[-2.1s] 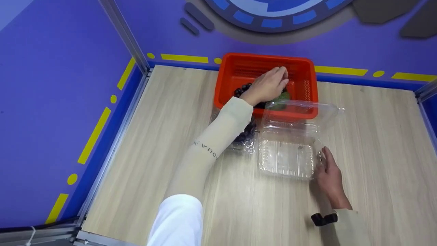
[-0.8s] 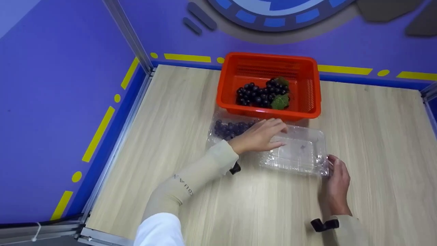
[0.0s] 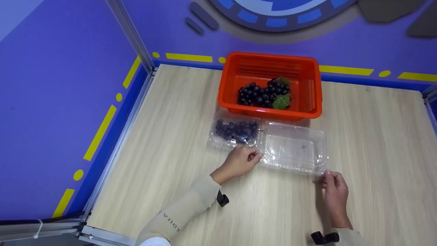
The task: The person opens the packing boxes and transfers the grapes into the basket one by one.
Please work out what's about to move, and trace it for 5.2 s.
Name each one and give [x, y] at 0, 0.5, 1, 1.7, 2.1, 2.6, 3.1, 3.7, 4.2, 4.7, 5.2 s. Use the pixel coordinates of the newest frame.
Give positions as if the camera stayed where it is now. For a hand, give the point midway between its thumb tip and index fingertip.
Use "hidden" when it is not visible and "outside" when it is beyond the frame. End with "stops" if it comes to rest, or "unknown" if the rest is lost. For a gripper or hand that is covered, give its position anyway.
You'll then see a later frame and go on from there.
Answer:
left hand: [261, 161] [264, 165] [266, 165] [268, 163] [269, 163] [268, 159] [262, 148] [258, 146] [258, 149] [259, 142] [256, 139]
right hand: [327, 174] [325, 175] [324, 172] [324, 172] [325, 170] [326, 168] [317, 171] [300, 172] [290, 170] [286, 169] [284, 169]

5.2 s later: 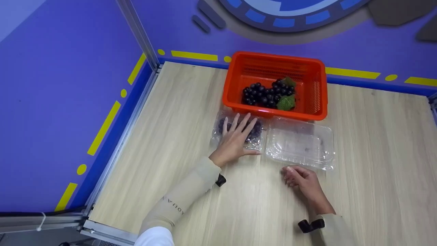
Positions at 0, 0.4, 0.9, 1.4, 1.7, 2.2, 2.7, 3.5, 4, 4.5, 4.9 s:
right hand: [287, 170] [286, 170] [284, 169] [281, 168] [279, 167] [273, 165] [269, 163] [262, 162] stops

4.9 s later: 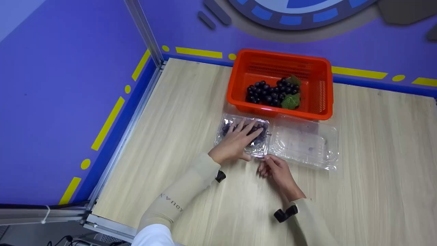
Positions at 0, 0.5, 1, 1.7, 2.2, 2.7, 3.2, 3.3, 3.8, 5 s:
right hand: [264, 161] [262, 163] [258, 162] [257, 162] [256, 161] [256, 162] [255, 161] [254, 161] [258, 156] [260, 150]

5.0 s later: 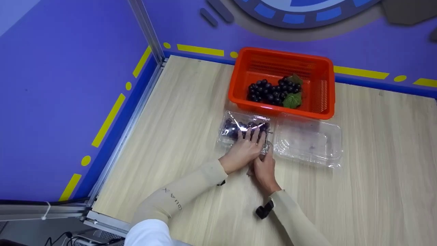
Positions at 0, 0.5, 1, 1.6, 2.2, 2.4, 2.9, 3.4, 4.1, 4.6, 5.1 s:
left hand: [262, 140] [262, 140] [261, 140] [261, 140] [261, 141] [260, 141] [260, 139] [259, 136] [254, 140] [246, 139] [244, 137]

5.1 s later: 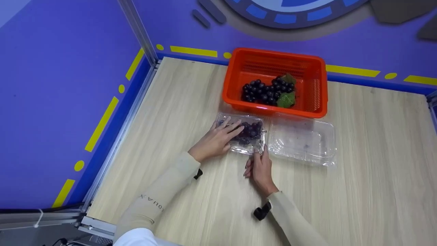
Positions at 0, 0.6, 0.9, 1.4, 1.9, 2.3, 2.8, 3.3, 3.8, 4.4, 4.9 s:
left hand: [239, 137] [238, 136] [237, 136] [237, 133] [239, 127] [240, 120] [242, 113] [245, 109] [242, 102] [247, 102] [254, 111]

